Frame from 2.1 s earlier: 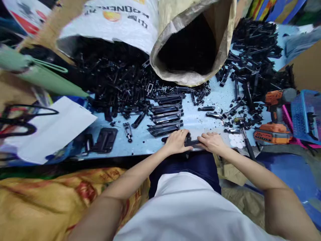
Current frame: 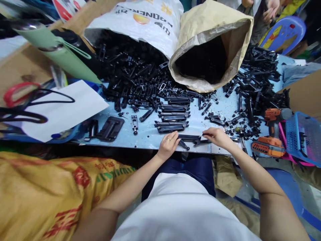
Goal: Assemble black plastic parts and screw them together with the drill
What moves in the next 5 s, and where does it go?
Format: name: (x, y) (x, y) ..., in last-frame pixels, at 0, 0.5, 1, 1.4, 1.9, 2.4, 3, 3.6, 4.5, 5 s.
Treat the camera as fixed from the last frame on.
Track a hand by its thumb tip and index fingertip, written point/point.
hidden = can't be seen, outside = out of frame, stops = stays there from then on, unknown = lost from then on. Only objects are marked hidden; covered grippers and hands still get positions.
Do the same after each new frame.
orange cordless drill: (272, 131) (272, 131) (272, 131) (272, 131) (272, 131) (272, 131) (273, 131) (198, 79) (177, 82) (174, 94)
black plastic part assembly: (191, 140) (196, 141) (197, 139) (198, 140) (197, 184) (173, 135) stops
left hand: (178, 139)/(180, 135) (197, 147)/(197, 135) (197, 146)/(198, 136) (197, 145)/(197, 135) (183, 185)/(195, 179) (181, 138)/(180, 127) (190, 110)/(182, 101) (198, 115)/(188, 102) (198, 116)/(190, 102) (193, 129)/(187, 115)
right hand: (204, 136)/(201, 135) (201, 139)/(199, 140) (201, 145)/(198, 138) (202, 144)/(203, 135) (209, 178)/(191, 173) (273, 126)/(289, 126) (260, 122)/(266, 121) (191, 91)/(190, 88) (174, 94)/(176, 96) (170, 106)/(173, 105)

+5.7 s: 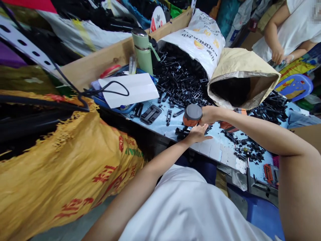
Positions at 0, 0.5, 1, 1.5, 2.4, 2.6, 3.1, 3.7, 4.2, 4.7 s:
orange cordless drill: (206, 117) (202, 127) (247, 110) (241, 110) (236, 121) (235, 123) (230, 129) (232, 145) (280, 164) (277, 163)
left hand: (213, 137)/(208, 125) (211, 138)/(208, 129) (212, 123)/(209, 114) (209, 120)/(209, 114) (208, 132)/(205, 124) (205, 142)/(203, 128) (200, 143)/(201, 130) (199, 144)/(200, 131) (200, 144)/(198, 131) (182, 137)/(179, 136)
right hand: (203, 125)/(204, 125) (196, 136)/(193, 133) (232, 113)/(233, 113) (231, 116)/(231, 115) (227, 128)/(227, 128) (226, 130)/(225, 129) (222, 136)/(222, 135) (222, 150)/(219, 146) (267, 152)/(268, 151) (271, 152)/(282, 155)

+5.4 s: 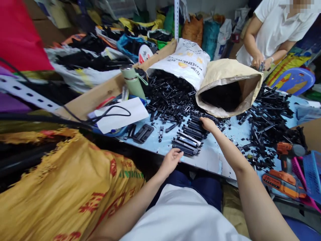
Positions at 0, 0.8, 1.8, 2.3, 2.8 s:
bunch of black plastic assemblies: (192, 135) (192, 139) outside outside outside
yellow woven sack with red print: (68, 186) (68, 186) (68, 186) (68, 186) (47, 210)
left hand: (183, 152)/(180, 151) (190, 141)/(184, 139) outside outside outside
right hand: (204, 125)/(198, 122) (195, 140)/(195, 132) unknown

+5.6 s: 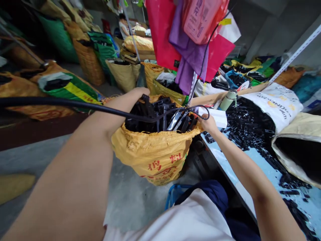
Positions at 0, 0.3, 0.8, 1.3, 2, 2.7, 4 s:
yellow woven sack with red print: (155, 144) (151, 143) (159, 138) (164, 137) (163, 144) (161, 138) (161, 138)
right hand: (198, 117)/(200, 120) (199, 123)/(202, 130) (210, 122)/(212, 128) (204, 115)/(206, 118) (191, 135)/(191, 137) (237, 190)/(242, 178) (234, 195)/(241, 187)

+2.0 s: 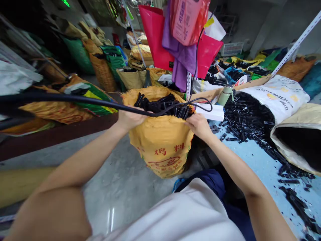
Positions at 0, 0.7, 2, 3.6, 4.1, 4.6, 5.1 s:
yellow woven sack with red print: (160, 134) (158, 129) (158, 129) (158, 115) (161, 114) (151, 124) (97, 127)
left hand: (149, 113)/(137, 120) (225, 149)/(223, 146) (225, 150)/(224, 140) (140, 98)/(141, 102) (131, 94)/(139, 100) unknown
right hand: (183, 124)/(185, 127) (233, 177)/(239, 168) (231, 183)/(238, 176) (198, 115)/(197, 125) (209, 115)/(202, 118) (199, 130)/(185, 132) (75, 171)/(68, 173)

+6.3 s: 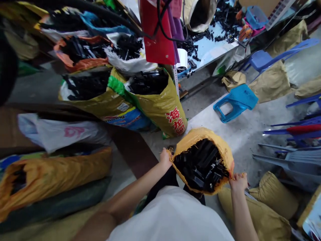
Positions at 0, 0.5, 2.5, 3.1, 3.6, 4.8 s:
yellow woven sack with red print: (202, 162) (163, 170) (124, 122) (123, 126) (123, 126) hidden
left hand: (163, 147)/(165, 153) (115, 157)/(116, 163) unknown
right hand: (243, 170)/(241, 178) (203, 162)/(202, 172) (152, 98)/(154, 107) (194, 132)/(198, 137) (223, 132)/(222, 134) (235, 87)/(234, 90)

